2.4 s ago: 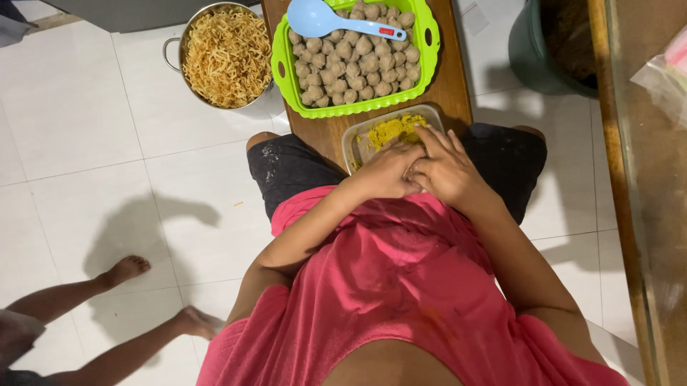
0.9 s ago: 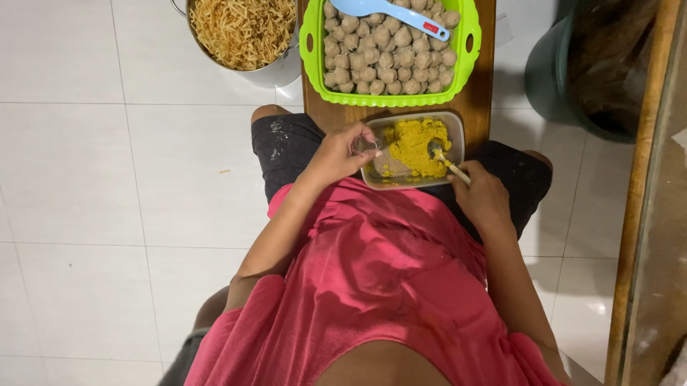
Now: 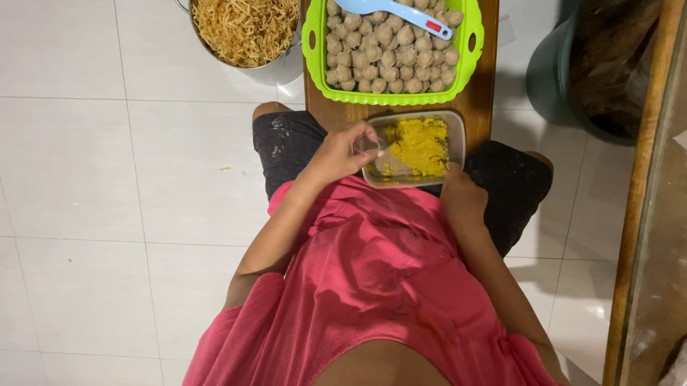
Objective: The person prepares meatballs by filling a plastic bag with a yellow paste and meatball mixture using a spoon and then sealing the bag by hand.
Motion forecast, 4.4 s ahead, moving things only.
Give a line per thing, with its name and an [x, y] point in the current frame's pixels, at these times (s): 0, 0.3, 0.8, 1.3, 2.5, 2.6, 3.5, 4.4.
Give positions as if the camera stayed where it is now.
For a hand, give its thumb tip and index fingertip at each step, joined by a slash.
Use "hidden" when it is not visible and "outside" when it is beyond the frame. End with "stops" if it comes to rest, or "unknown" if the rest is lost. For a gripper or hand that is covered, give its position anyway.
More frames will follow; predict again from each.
metal spoon: [445, 172] [421, 172] [458, 154] [425, 162] [431, 161] [431, 161] [425, 164] [420, 166]
right hand: [445, 172]/[453, 176] [421, 184]/[429, 179] [457, 156]/[462, 154] [425, 176]/[429, 165] [427, 172]/[428, 168] [427, 172]/[428, 167] [421, 173]/[421, 171] [426, 178]/[429, 183]

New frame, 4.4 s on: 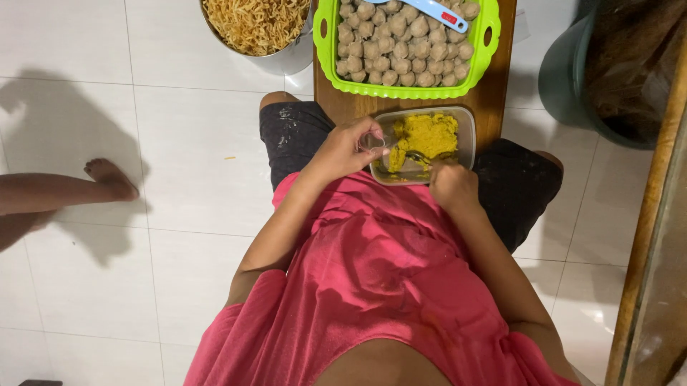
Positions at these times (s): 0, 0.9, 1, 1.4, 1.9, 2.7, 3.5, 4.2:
small clear plastic bag: [371, 143] [371, 144] [369, 143] [372, 143] [370, 143] [369, 146] [379, 146] [419, 158]
metal spoon: [428, 162] [431, 165] [430, 162] [414, 170] [408, 169] [404, 173] [448, 163] [440, 169]
left hand: [386, 153]/[380, 137] [386, 153]/[381, 138] [384, 154]/[379, 138] [387, 154]/[381, 138] [385, 154]/[380, 138] [384, 157]/[377, 141] [387, 161]/[387, 139] [417, 174]/[423, 150]
right hand: [434, 174]/[437, 179] [434, 178]/[434, 182] [439, 174]/[437, 177] [416, 180]/[421, 183] [409, 176]/[415, 186] [409, 174]/[405, 176] [457, 166]/[454, 164] [451, 174]/[447, 173]

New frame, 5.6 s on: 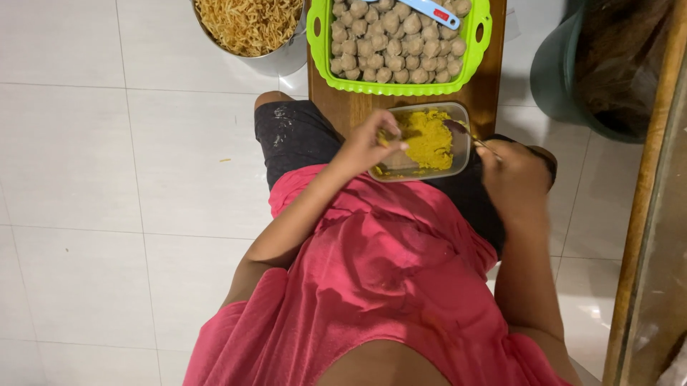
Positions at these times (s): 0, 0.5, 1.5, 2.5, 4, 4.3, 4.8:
small clear plastic bag: [386, 137] [371, 133] [365, 132] [367, 130] [358, 131] [356, 130] [387, 136]
metal spoon: [473, 138] [429, 138] [423, 139] [420, 158] [398, 132] [410, 129] [446, 149]
left hand: [405, 147]/[395, 124] [389, 141]/[377, 120] [386, 138]/[374, 117] [389, 138]/[377, 117] [380, 136]/[366, 116] [379, 137]/[365, 118] [393, 148]/[390, 125]
right hand: [477, 147]/[482, 148] [428, 146]/[433, 144] [423, 150]/[428, 145] [425, 160]/[425, 168] [400, 133]/[398, 135] [414, 129]/[412, 130] [459, 152]/[453, 151]

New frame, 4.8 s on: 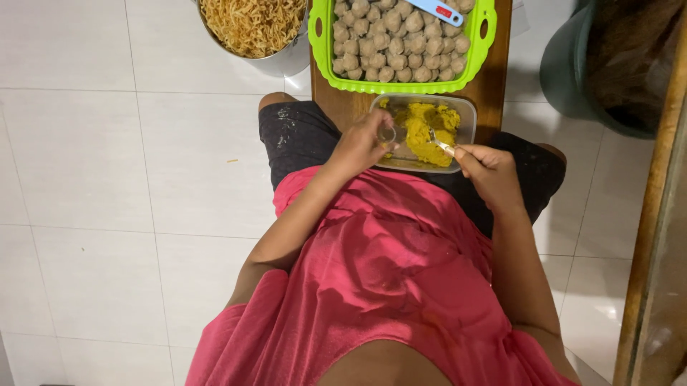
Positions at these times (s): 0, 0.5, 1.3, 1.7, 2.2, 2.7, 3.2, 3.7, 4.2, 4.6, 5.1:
small clear plastic bag: [386, 135] [420, 149] [418, 150] [392, 139] [385, 153] [347, 140] [341, 134] [344, 127] [379, 140] [404, 143] [409, 152]
metal spoon: [447, 148] [452, 156] [434, 155] [478, 137] [449, 139] [412, 133] [405, 148] [401, 150] [443, 135] [430, 148] [442, 161]
left hand: [393, 147]/[390, 125] [415, 163]/[425, 138] [419, 162]/[422, 136] [413, 138]/[405, 124] [407, 147]/[407, 130] [365, 133]/[356, 104] [361, 130]/[350, 112] [365, 133]/[357, 113] [388, 146]/[385, 126] [416, 152]/[411, 124] [423, 162]/[423, 134]
right hand: [460, 151]/[454, 150] [449, 160]/[445, 160] [446, 159]/[446, 166] [488, 140]/[480, 140] [449, 146]/[449, 140] [416, 139]/[414, 134] [411, 150]/[409, 155] [406, 149]/[405, 150] [456, 143]/[450, 139] [439, 161]/[438, 154] [449, 169]/[448, 162]

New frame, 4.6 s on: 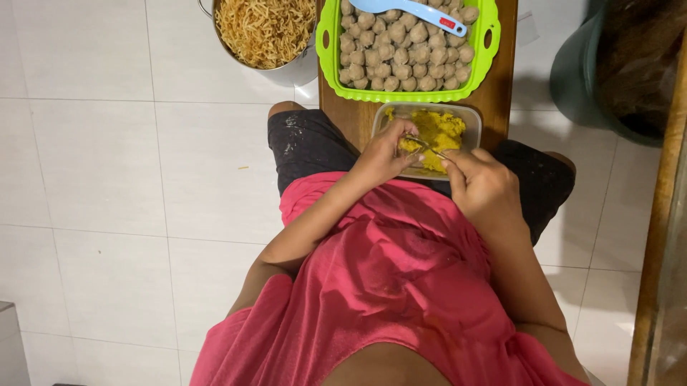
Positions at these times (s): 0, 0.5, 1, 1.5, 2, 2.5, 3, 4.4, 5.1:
small clear plastic bag: [411, 148] [415, 157] [406, 159] [394, 150] [392, 145] [399, 149] [416, 164] [441, 159] [450, 164]
metal spoon: [436, 153] [447, 166] [512, 148] [482, 152] [464, 155] [454, 159] [467, 174] stops
left hand: [423, 157]/[418, 130] [430, 167]/[430, 139] [413, 154]/[426, 132] [400, 139]/[413, 126] [391, 127]/[411, 119] [404, 136]/[418, 131] [423, 144]/[431, 133] [439, 136]/[441, 131] [462, 144]/[462, 139]
right hand: [445, 165]/[444, 159] [454, 174]/[453, 166] [528, 165]/[525, 151] [485, 163]/[488, 154] [466, 160]/[467, 153] [454, 174]/[462, 159] [437, 160]/[444, 145] [469, 154]/[468, 153] [468, 156]/[470, 156]

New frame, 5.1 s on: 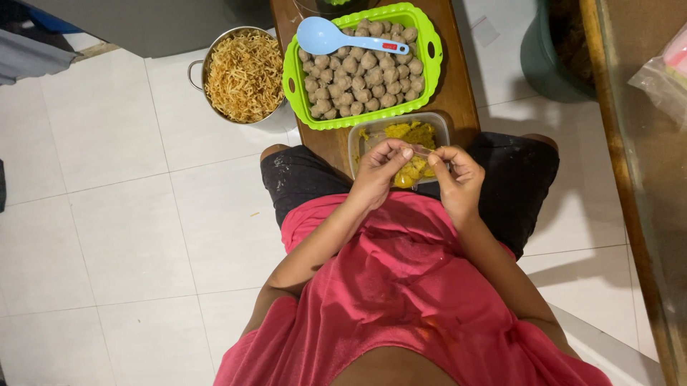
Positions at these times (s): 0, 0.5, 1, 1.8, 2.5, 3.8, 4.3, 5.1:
left hand: [413, 147]/[414, 143] [418, 148]/[417, 145] [422, 152]/[420, 150] [419, 150]/[420, 147] [425, 156]/[427, 151] [423, 158]/[422, 148] [419, 153]/[419, 151] [419, 152]/[421, 154]

